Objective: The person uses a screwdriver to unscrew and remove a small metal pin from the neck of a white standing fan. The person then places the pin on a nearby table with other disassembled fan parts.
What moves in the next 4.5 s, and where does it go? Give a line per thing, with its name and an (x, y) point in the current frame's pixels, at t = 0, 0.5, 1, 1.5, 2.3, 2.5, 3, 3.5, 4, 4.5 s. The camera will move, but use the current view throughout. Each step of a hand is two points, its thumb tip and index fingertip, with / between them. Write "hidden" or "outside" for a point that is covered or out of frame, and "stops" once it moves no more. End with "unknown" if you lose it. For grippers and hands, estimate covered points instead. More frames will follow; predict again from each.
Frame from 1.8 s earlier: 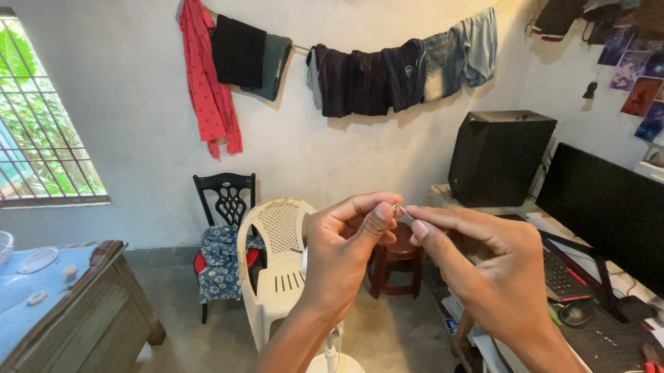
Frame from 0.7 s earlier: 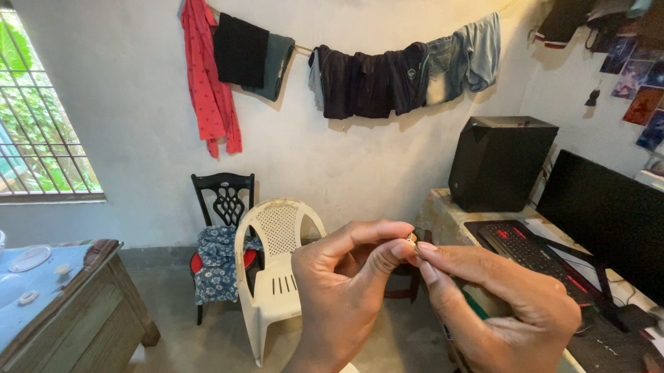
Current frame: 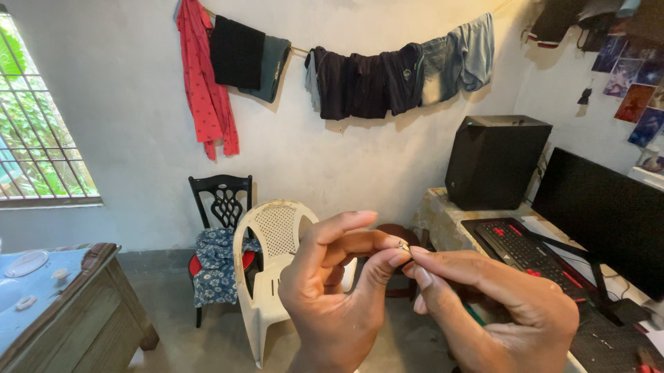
green-handled screwdriver: (463, 305) (470, 301) (457, 288) (459, 295) (458, 299) (457, 298) (455, 295) (472, 297) (493, 298) (488, 279)
small metal pin: (404, 246) (400, 249) (415, 257) (425, 259) (433, 270) (430, 269) stops
left hand: (400, 252)/(367, 214) (394, 252)/(357, 228) (411, 252)/(354, 206) (417, 249)/(372, 202) (423, 251)/(390, 200) (420, 258)/(382, 208) (424, 262)/(411, 215) (426, 273)/(420, 231) (428, 266)/(415, 206) (415, 270)/(403, 210)
right hand: (425, 273)/(423, 248) (434, 275)/(431, 250) (451, 279)/(437, 257) (461, 280)/(442, 262) (464, 286)/(448, 264) (462, 286)/(443, 267) (459, 284)/(443, 264) (462, 278)/(453, 251) (442, 274)/(448, 253) (447, 268)/(444, 260)

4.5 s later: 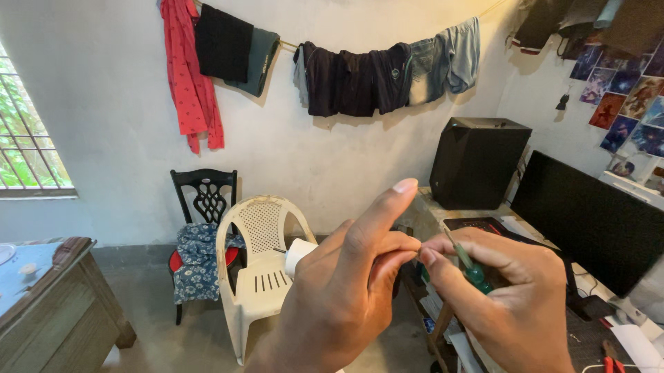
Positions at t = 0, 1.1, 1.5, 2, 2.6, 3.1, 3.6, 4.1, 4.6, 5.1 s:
green-handled screwdriver: (470, 267) (461, 254) (449, 256) (425, 254) (325, 235) (179, 225) (84, 229) (117, 283) (104, 296) (52, 350)
small metal pin: (419, 252) (409, 238) (400, 235) (381, 236) (301, 251) (150, 231) (53, 238) hidden hidden hidden
left hand: (404, 256)/(394, 197) (399, 239)/(348, 171) (389, 234)/(341, 171) (371, 236)/(326, 185) (288, 253)/(251, 219) (130, 233)/(107, 217) (35, 242)/(28, 232) (9, 332)/(15, 333) (2, 350)/(8, 352) outside
right hand: (433, 258)/(431, 251) (422, 249)/(420, 246) (411, 242)/(410, 240) (393, 242)/(392, 237) (318, 242)/(316, 262) (174, 229)/(166, 235) (75, 236)/(70, 247) (109, 277)/(109, 280) (94, 286)/(99, 297) (37, 341)/(32, 348)

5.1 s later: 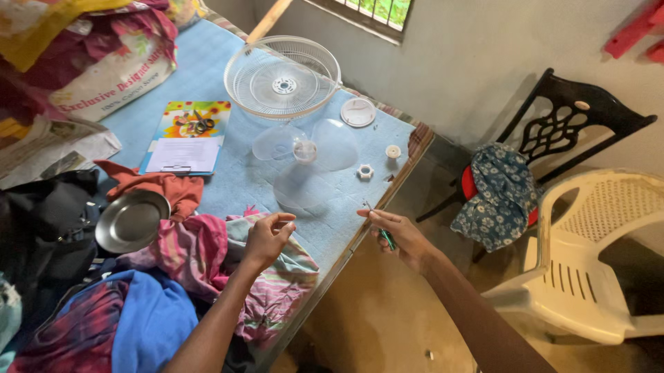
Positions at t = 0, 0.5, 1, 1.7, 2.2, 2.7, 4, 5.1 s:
green-handled screwdriver: (385, 233) (429, 270) (380, 325) (335, 327) (327, 334) (329, 337) (437, 251) (381, 126)
left hand: (293, 224)/(292, 217) (317, 316)/(313, 307) outside (301, 369)/(286, 359) (264, 333)/(253, 332) (253, 330)/(250, 328) (367, 266)/(364, 249) (343, 109)/(341, 113)
right hand: (374, 215)/(360, 215) (422, 260)/(410, 259) (375, 326)/(373, 323) (340, 331)/(338, 332) (330, 339)/(329, 337) (331, 341)/(330, 340) (429, 243)/(414, 247) (375, 116)/(371, 114)

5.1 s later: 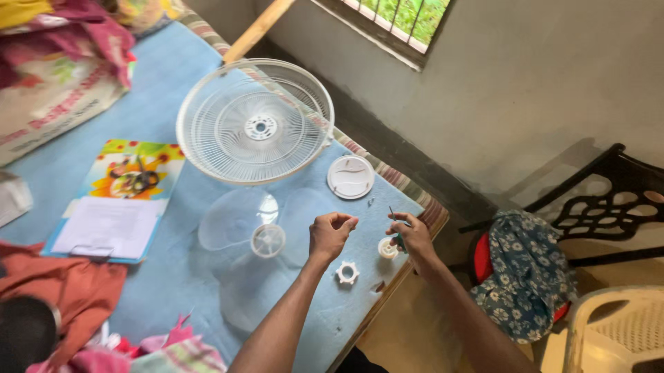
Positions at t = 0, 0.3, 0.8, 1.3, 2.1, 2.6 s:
green-handled screwdriver: (397, 234) (392, 215) (397, 199) (394, 201) (387, 199) (398, 184)
small silver screw: (370, 202) (370, 202) (370, 202) (370, 202) (372, 194) (378, 186)
left hand: (354, 217)/(352, 217) (368, 209)/(370, 207) (367, 201)/(369, 203) (368, 198)/(369, 200) (368, 194)/(370, 194) (376, 173)/(379, 181)
right hand: (393, 221)/(387, 214) (385, 212)/(381, 214) (383, 199)/(384, 202) (380, 205)/(380, 202) (375, 197)/(375, 191) (382, 183)/(383, 178)

